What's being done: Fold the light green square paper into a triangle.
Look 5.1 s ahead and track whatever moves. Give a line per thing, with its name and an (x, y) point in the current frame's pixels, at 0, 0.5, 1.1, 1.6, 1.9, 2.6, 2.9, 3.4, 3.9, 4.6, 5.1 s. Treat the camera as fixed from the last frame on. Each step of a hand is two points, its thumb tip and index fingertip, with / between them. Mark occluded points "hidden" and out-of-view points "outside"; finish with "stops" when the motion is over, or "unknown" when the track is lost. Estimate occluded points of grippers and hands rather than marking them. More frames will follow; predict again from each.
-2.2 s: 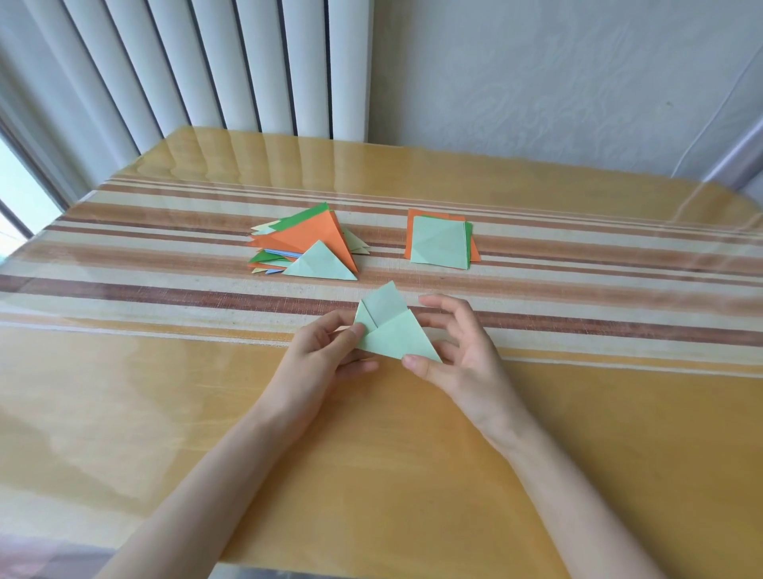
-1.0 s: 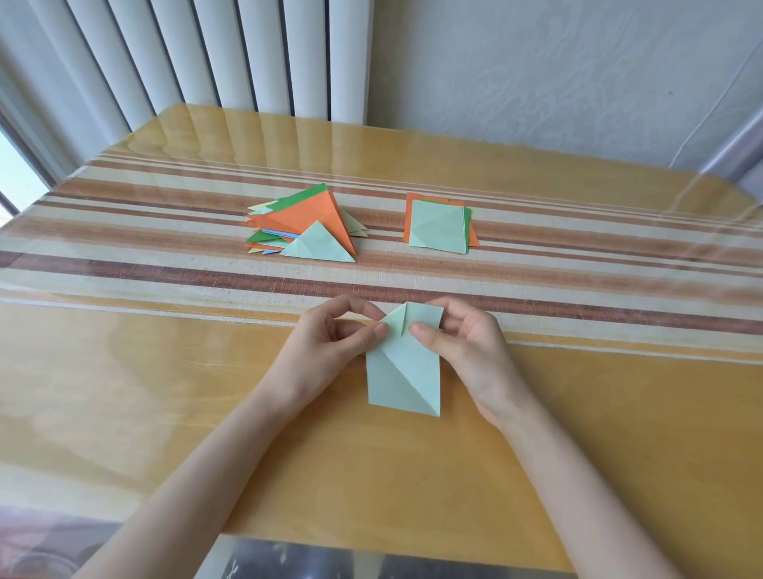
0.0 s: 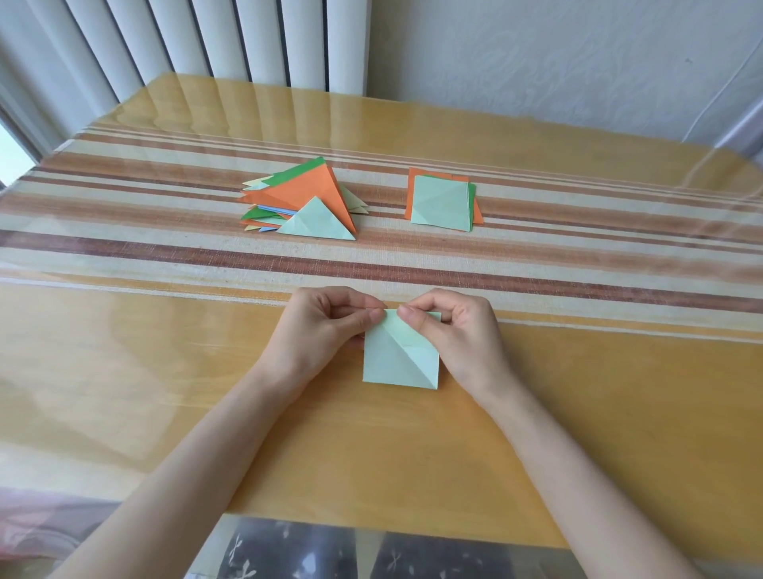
light green paper: (402, 350) (416, 321) (401, 299) (409, 301) (394, 299) (324, 224) (317, 226) (303, 227) stops
light green paper: (440, 203) (440, 203) (440, 203) (440, 203) (440, 203) (440, 203) (440, 203) (440, 203) (433, 207) (426, 301) (417, 288)
left hand: (381, 313)/(385, 311) (384, 317)/(385, 294) (370, 297)/(361, 303) (387, 299)/(376, 320) (374, 292)/(362, 315) (299, 218)/(282, 232) (293, 219)/(266, 233) (271, 215)/(254, 219) (369, 246)/(361, 249) (392, 284)/(396, 282) (379, 286)/(390, 285)
right hand: (397, 308)/(398, 320) (425, 296)/(415, 296) (394, 305)/(400, 299) (388, 325)/(389, 320) (400, 320)/(400, 326) (354, 239)/(345, 248) (349, 239)/(353, 244) (382, 221)/(388, 219) (434, 224)/(441, 217) (453, 270)/(450, 276) (399, 339)/(414, 304)

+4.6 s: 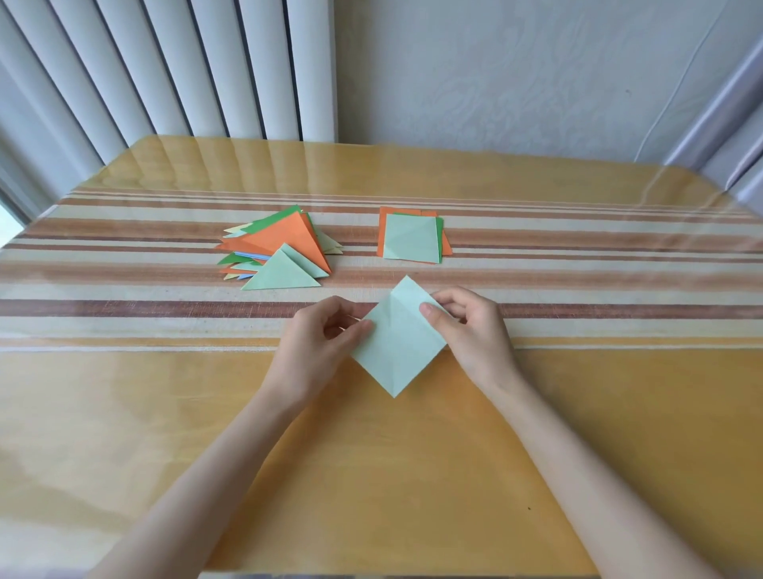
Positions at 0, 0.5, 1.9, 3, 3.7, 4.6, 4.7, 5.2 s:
light green paper: (399, 335) (389, 323) (383, 329) (383, 330) (378, 328) (398, 358) (394, 360) (397, 364)
left hand: (366, 322)/(369, 320) (354, 324)/(364, 323) (346, 364)/(366, 343) (363, 373)/(366, 353) (342, 371)/(339, 352) (357, 339)/(364, 319) (355, 331)/(362, 311) (385, 363)/(377, 352)
right hand: (423, 303)/(421, 309) (375, 375)/(389, 338) (421, 337)/(434, 346) (475, 374)/(432, 354) (434, 367)/(398, 340) (381, 322)/(376, 284) (376, 330)/(371, 312) (407, 337)/(411, 326)

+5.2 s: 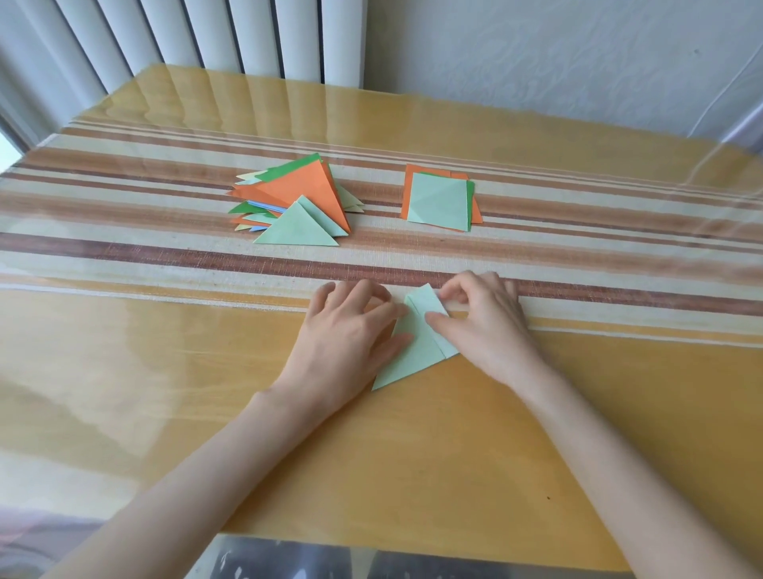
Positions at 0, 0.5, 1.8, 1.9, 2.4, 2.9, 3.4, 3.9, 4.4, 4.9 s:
light green paper: (416, 337) (416, 337) (422, 344) (430, 343) (427, 343) (422, 350) (405, 324) (385, 325) (367, 301) (360, 312)
left hand: (405, 334)/(395, 322) (402, 331)/(398, 312) (401, 333)/(388, 322) (403, 334)/(387, 323) (409, 329)/(412, 307) (418, 365)/(404, 298) (388, 283)/(383, 292) (409, 273)/(404, 271) (363, 354)/(369, 336) (375, 366)/(375, 348)
right hand: (429, 308)/(434, 297) (426, 302)/(421, 302) (456, 314)/(422, 300) (466, 319)/(431, 305) (432, 301)/(438, 315) (446, 306)/(432, 305) (424, 333)/(415, 319) (407, 340)/(396, 335) (396, 329)/(397, 305) (400, 325)/(408, 320)

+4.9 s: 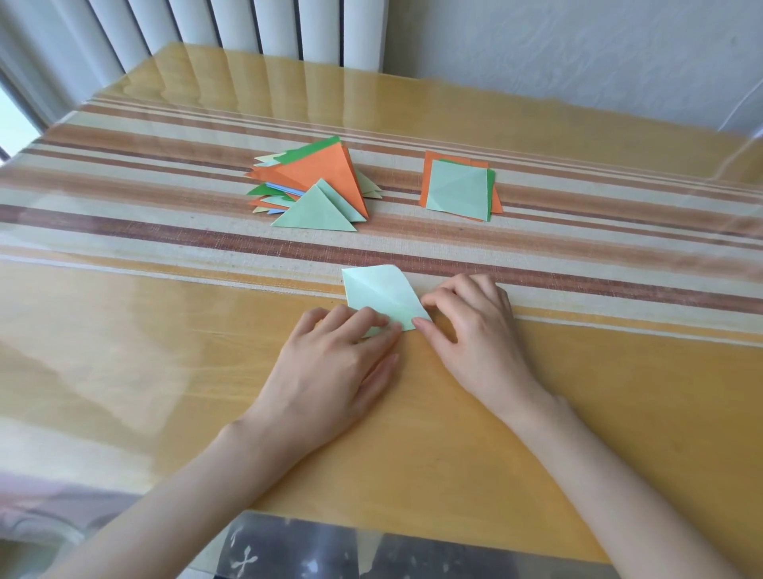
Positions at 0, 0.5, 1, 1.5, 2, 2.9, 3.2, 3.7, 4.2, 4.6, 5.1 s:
light green paper: (383, 295) (371, 308) (389, 307) (372, 288) (330, 217) (310, 216) stops
light green paper: (458, 190) (458, 190) (458, 190) (458, 190) (458, 190) (458, 190) (458, 190) (456, 184) (444, 201) (436, 250) (419, 311)
left hand: (392, 352)/(391, 334) (332, 332)/(326, 341) (388, 326)/(387, 305) (394, 275)/(384, 276) (289, 208)/(291, 211) (303, 264)/(309, 242) (300, 256)/(313, 219) (358, 227)/(362, 232) (388, 264)/(393, 267) (414, 213)/(402, 181) (412, 259)/(405, 275)
right hand: (418, 312)/(425, 307) (447, 330)/(416, 314) (411, 308)/(424, 308) (399, 276)/(406, 276) (379, 219)/(376, 220) (331, 248)/(336, 238) (331, 255)/(348, 238) (440, 210)/(439, 188) (460, 211)/(465, 213) (466, 235)/(461, 233) (456, 254)/(429, 272)

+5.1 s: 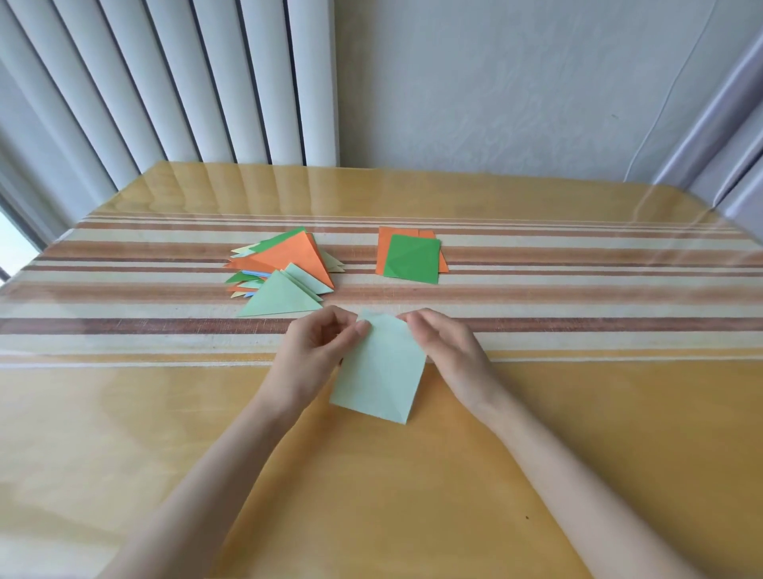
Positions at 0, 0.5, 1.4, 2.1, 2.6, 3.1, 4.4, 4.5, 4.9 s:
light green paper: (381, 367) (374, 392) (368, 335) (381, 337) (380, 336) (377, 332) (379, 336) (390, 341) (385, 381)
left hand: (367, 322)/(363, 337) (368, 339)/(367, 353) (338, 335)/(331, 337) (344, 356)/(365, 334) (366, 372)/(369, 348) (378, 389)/(377, 339) (337, 337)/(346, 332) (343, 325)/(349, 325) (373, 336)/(362, 307)
right hand: (399, 315)/(382, 332) (392, 356)/(392, 344) (400, 347)/(400, 350) (400, 327)/(417, 345) (404, 327)/(424, 332) (419, 374)/(392, 354) (397, 335)/(390, 324) (405, 313)/(403, 293) (381, 337)/(385, 336)

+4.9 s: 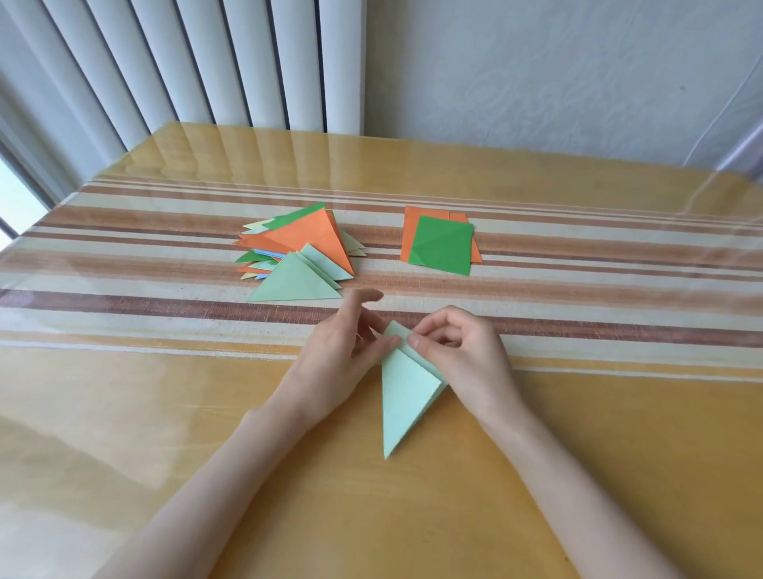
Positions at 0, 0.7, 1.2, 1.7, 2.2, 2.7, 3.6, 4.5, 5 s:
light green paper: (407, 383) (385, 371) (383, 376) (388, 389) (408, 335) (376, 325) (390, 316) (379, 313) (374, 317)
left hand: (397, 334)/(387, 300) (389, 333)/(397, 321) (392, 337)/(402, 326) (398, 346)/(405, 336) (387, 357)/(389, 293) (344, 297)/(352, 309) (382, 312)/(375, 298) (339, 273)/(389, 302) (387, 322)/(384, 308)
right hand: (407, 336)/(412, 335) (403, 322)/(399, 334) (400, 341)/(391, 338) (402, 343)/(402, 346) (445, 315)/(442, 318) (429, 337)/(409, 330) (420, 325)/(424, 305) (431, 319)/(408, 306) (405, 325)/(402, 326)

